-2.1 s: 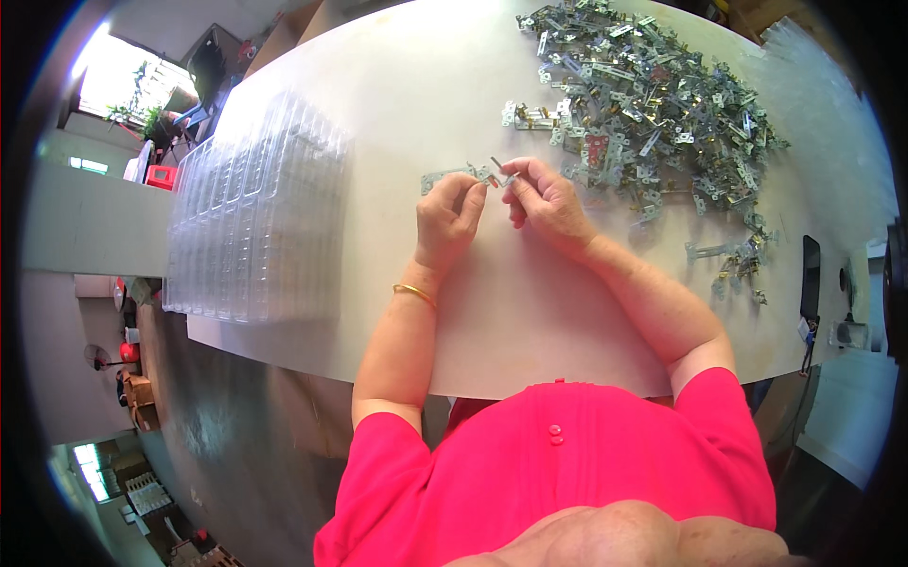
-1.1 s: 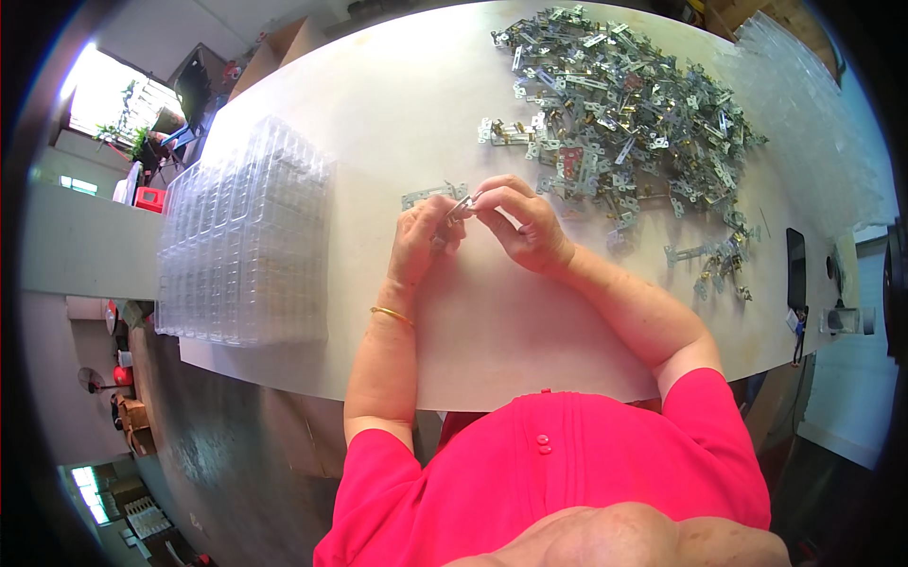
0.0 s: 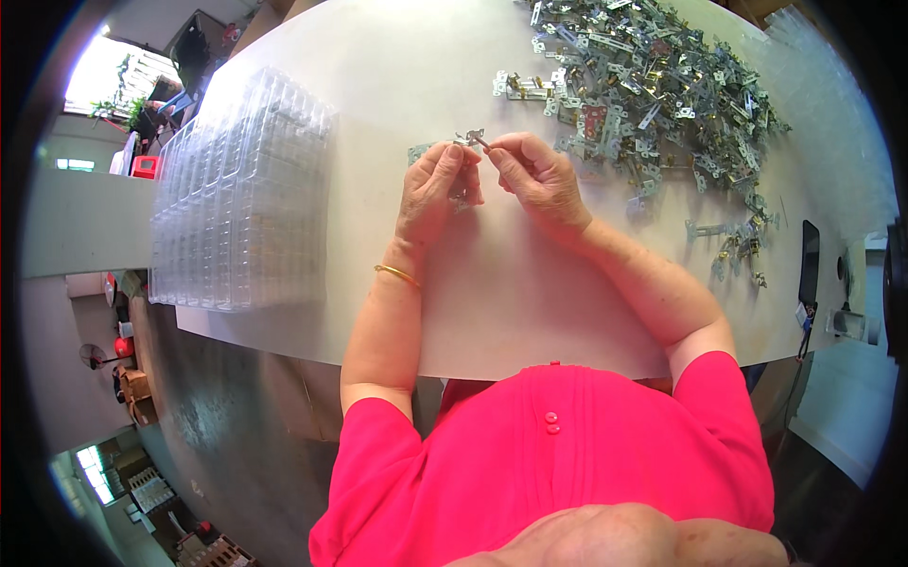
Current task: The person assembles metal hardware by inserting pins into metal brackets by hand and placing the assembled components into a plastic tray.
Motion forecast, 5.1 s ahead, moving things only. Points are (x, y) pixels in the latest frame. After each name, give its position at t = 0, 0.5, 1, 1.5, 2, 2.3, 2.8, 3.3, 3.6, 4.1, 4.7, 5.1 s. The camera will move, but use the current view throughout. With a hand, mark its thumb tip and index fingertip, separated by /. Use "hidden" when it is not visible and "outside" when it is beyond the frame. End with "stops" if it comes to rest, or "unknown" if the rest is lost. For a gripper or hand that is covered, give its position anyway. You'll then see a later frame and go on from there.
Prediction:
thin metal pin: (484, 143) (485, 146) (479, 152) (493, 135) (489, 147) (486, 148) (501, 151) (492, 139) (512, 123) (489, 142) (505, 131) (516, 124)
silver metal bracket: (465, 150) (466, 147) (472, 153) (462, 149) (468, 149) (479, 158) (507, 178) (488, 153) (497, 153) (472, 131) (485, 133) (510, 151)
left hand: (453, 147)/(475, 159) (453, 148)/(472, 162) (477, 161)/(481, 172) (442, 146)/(462, 162) (454, 149)/(470, 167) (470, 156)/(478, 176) (498, 179)/(498, 196) (488, 167)/(489, 165) (480, 173)/(495, 155) (471, 160)/(472, 133) (485, 166)/(479, 132) (493, 172)/(504, 149)
right hand: (494, 156)/(490, 151) (496, 157)/(497, 154) (490, 163)/(491, 158) (502, 146)/(501, 148) (499, 154)/(497, 154) (503, 155)/(492, 154) (505, 155)/(500, 156) (503, 146)/(497, 146) (517, 128)/(510, 128) (500, 151)/(497, 142) (495, 166)/(492, 161) (532, 123)/(523, 119)

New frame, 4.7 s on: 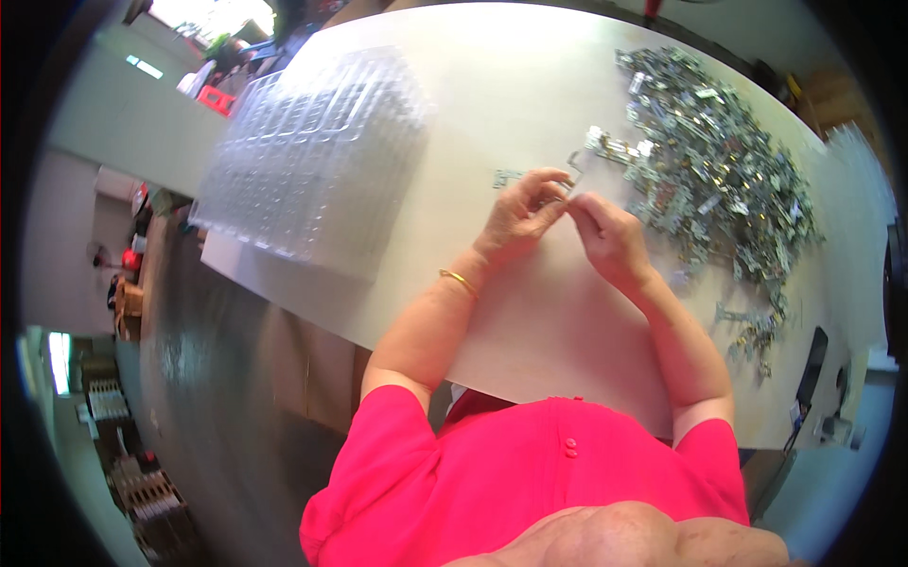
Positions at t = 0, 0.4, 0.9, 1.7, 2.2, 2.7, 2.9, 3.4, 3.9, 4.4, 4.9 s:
thin metal pin: (591, 183) (602, 180) (611, 173) (583, 192) (569, 208) (575, 222) (574, 223) (573, 224) (555, 218) (564, 194) (577, 179)
silver metal bracket: (573, 179) (590, 201) (588, 196) (533, 127) (210, 125) (245, 103) (250, 100) (252, 109) hidden hidden hidden
silver metal bracket: (509, 176) (509, 176) (509, 176) (509, 176) (509, 176) (509, 176) (509, 176) (509, 176) (509, 176) (509, 176) (540, 167)
left hand: (563, 207)/(567, 176) (571, 215)/(585, 198) (580, 217)/(570, 205) (501, 180)/(504, 158) (205, 128)/(207, 132) (231, 120)/(227, 122) (236, 118)/(231, 117) (245, 117)/(236, 117) (215, 86)/(215, 87) (529, 182)/(528, 160) (537, 171)/(530, 170)
right hand: (574, 211)/(572, 205) (616, 183)/(610, 177) (616, 179)/(608, 178) (591, 201)/(586, 195) (578, 215)/(575, 212) (585, 228)/(581, 225) (586, 230)/(583, 228) (583, 231)/(581, 229) (570, 223)/(569, 216) (569, 206)/(566, 203) (584, 197)/(575, 193)

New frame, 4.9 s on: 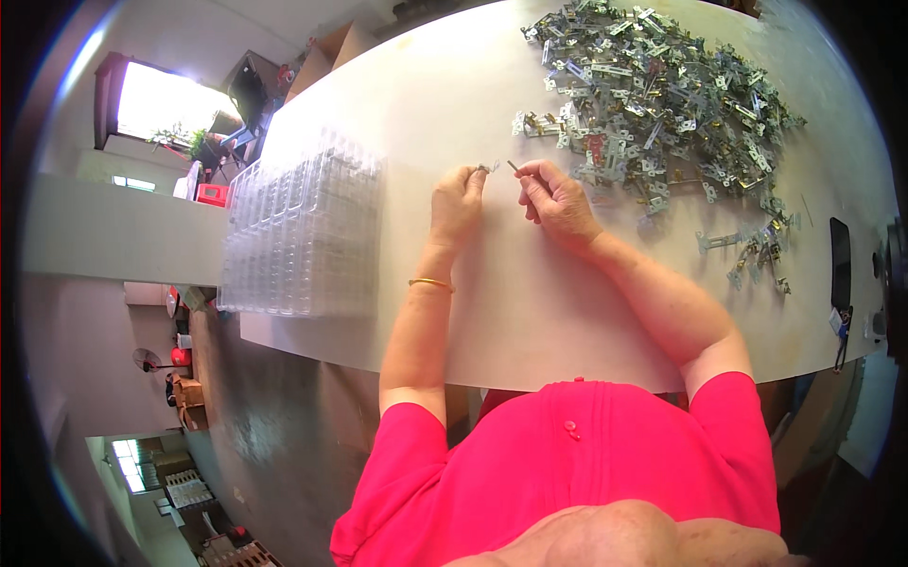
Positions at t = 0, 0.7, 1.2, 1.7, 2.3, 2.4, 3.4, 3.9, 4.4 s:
thin metal pin: (514, 167) (510, 180) (510, 182) (512, 183) (514, 181) (513, 181) (522, 185) (528, 184) (509, 193)
silver metal bracket: (487, 169) (495, 179) (503, 188) (507, 191) (491, 180) (491, 179) (513, 192) (526, 201) (501, 192)
left hand: (481, 174)/(477, 175) (489, 183)/(498, 190) (501, 191)/(500, 195) (508, 196)/(504, 197) (484, 184)/(496, 190) (484, 183)/(496, 190) (506, 197)/(509, 201) (523, 209)/(522, 209) (500, 191)/(512, 205)

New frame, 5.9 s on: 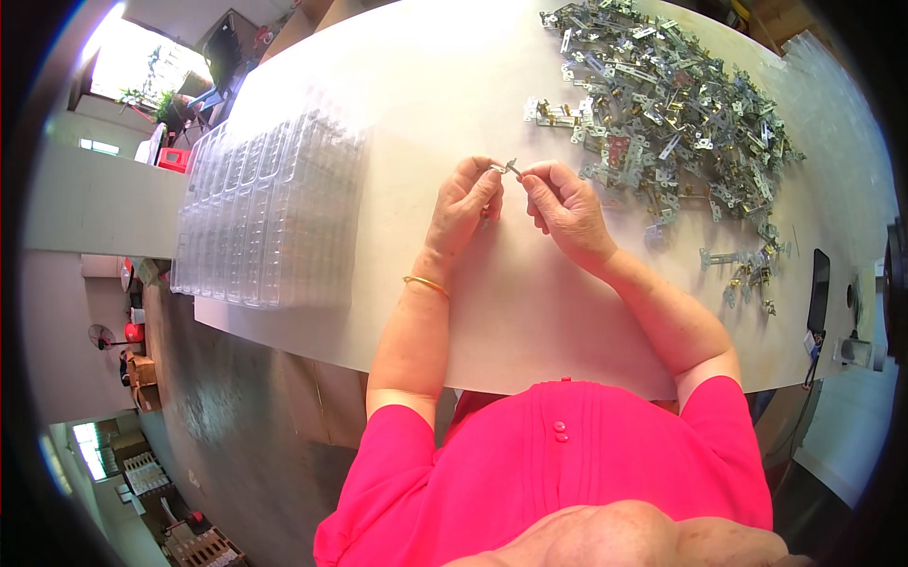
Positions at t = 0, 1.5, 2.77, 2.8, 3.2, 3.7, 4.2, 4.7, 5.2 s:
thin metal pin: (516, 172) (521, 170) (531, 163) (531, 161) (535, 153) (513, 171) (527, 161) (540, 152) (553, 149)
silver metal bracket: (499, 170) (503, 172) (524, 181) (523, 179) (518, 169) (506, 154) (511, 164) (540, 175) (535, 160)
left hand: (494, 171)/(501, 172) (494, 173)/(499, 177) (517, 191)/(513, 183) (517, 191)/(516, 181) (509, 190)/(522, 170) (512, 185)/(503, 149) (515, 187)/(506, 151) (527, 203)/(540, 180) (528, 182)/(519, 173)
right hand: (527, 181)/(521, 185) (529, 180)/(529, 182) (536, 168)/(528, 170) (538, 166)/(530, 168) (543, 161)/(539, 158) (532, 183)/(525, 173) (525, 195)/(524, 191) (550, 161)/(542, 159) (560, 154)/(553, 150)

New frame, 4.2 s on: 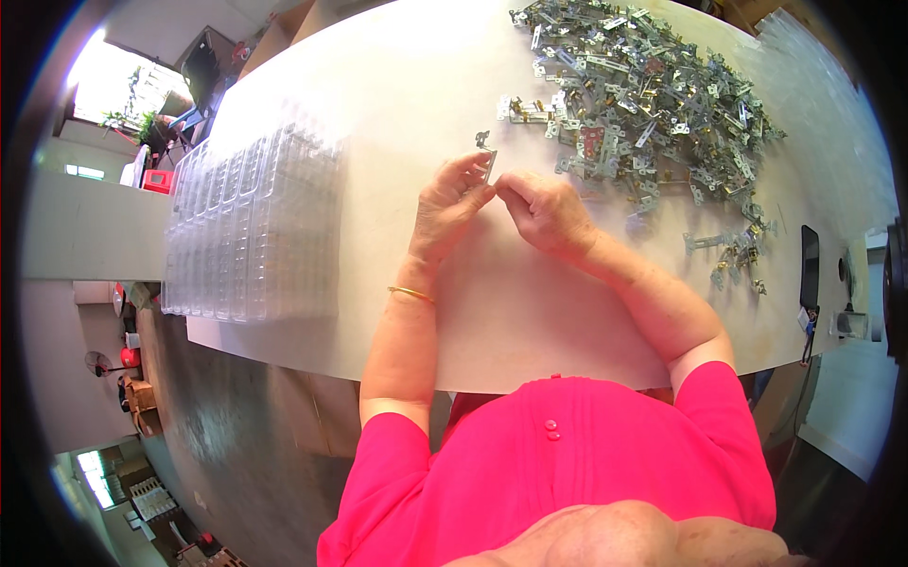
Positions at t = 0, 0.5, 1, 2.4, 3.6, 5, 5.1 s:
thin metal pin: (503, 160) (516, 150) (529, 146) (511, 180) (457, 251) (490, 168) (491, 166)
silver metal bracket: (488, 164) (517, 174) (512, 159) (186, 254) hidden hidden hidden
silver metal bracket: (525, 111) (525, 111) (525, 111) (525, 111) (528, 112) (436, 171) (438, 170)
left hand: (494, 187)/(483, 151) (507, 202)/(518, 178) (507, 181)/(497, 173) (185, 257)/(181, 260) (524, 113)/(522, 101) (419, 192)/(402, 177) (434, 177)/(417, 162)
right hand: (504, 195)/(503, 191) (527, 158)/(518, 157) (537, 151)/(529, 147) (520, 183)/(516, 183) (483, 248)/(482, 245) (501, 182)/(495, 182) (503, 179)/(496, 180)

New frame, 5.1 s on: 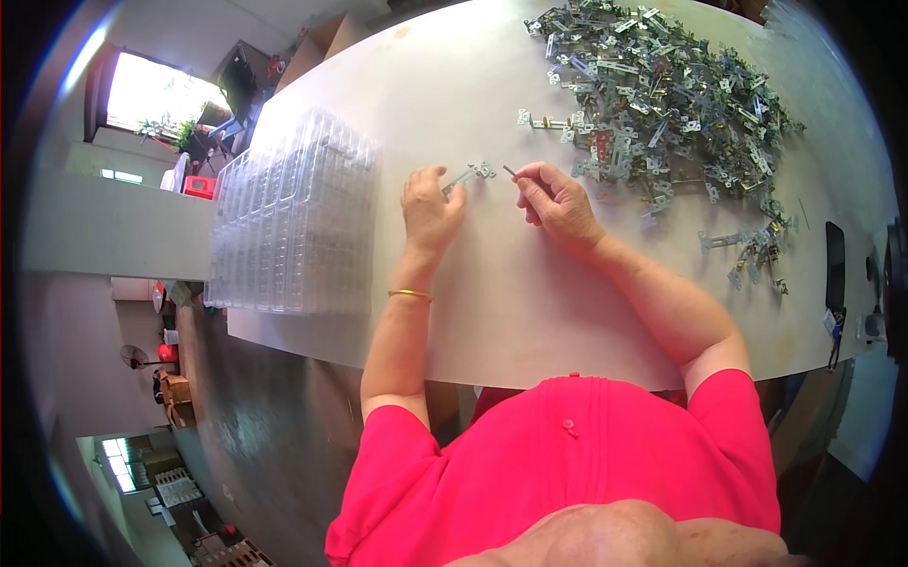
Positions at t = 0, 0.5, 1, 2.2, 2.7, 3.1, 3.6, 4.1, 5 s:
thin metal pin: (509, 172) (513, 172) (511, 178) (513, 174) (511, 181) (532, 168) (517, 179) (527, 168) (508, 177)
silver metal bracket: (463, 177) (498, 170) (502, 180) (497, 179) (514, 192) (531, 206) (499, 190) (493, 176) (497, 180)
left hand: (459, 184)/(443, 170) (488, 168)/(497, 169) (493, 177)/(496, 173) (483, 173)/(481, 177) (503, 189)/(499, 189) (518, 198)/(513, 203) (485, 178)/(500, 182) (473, 172)/(489, 160) (498, 185)/(507, 183)
right hand: (521, 183)/(515, 185) (525, 182)/(518, 184) (523, 187)/(520, 181) (523, 184)/(525, 183) (527, 182)/(518, 185) (535, 168)/(529, 175) (525, 181)/(522, 183) (535, 167)/(528, 172) (521, 181)/(518, 183)

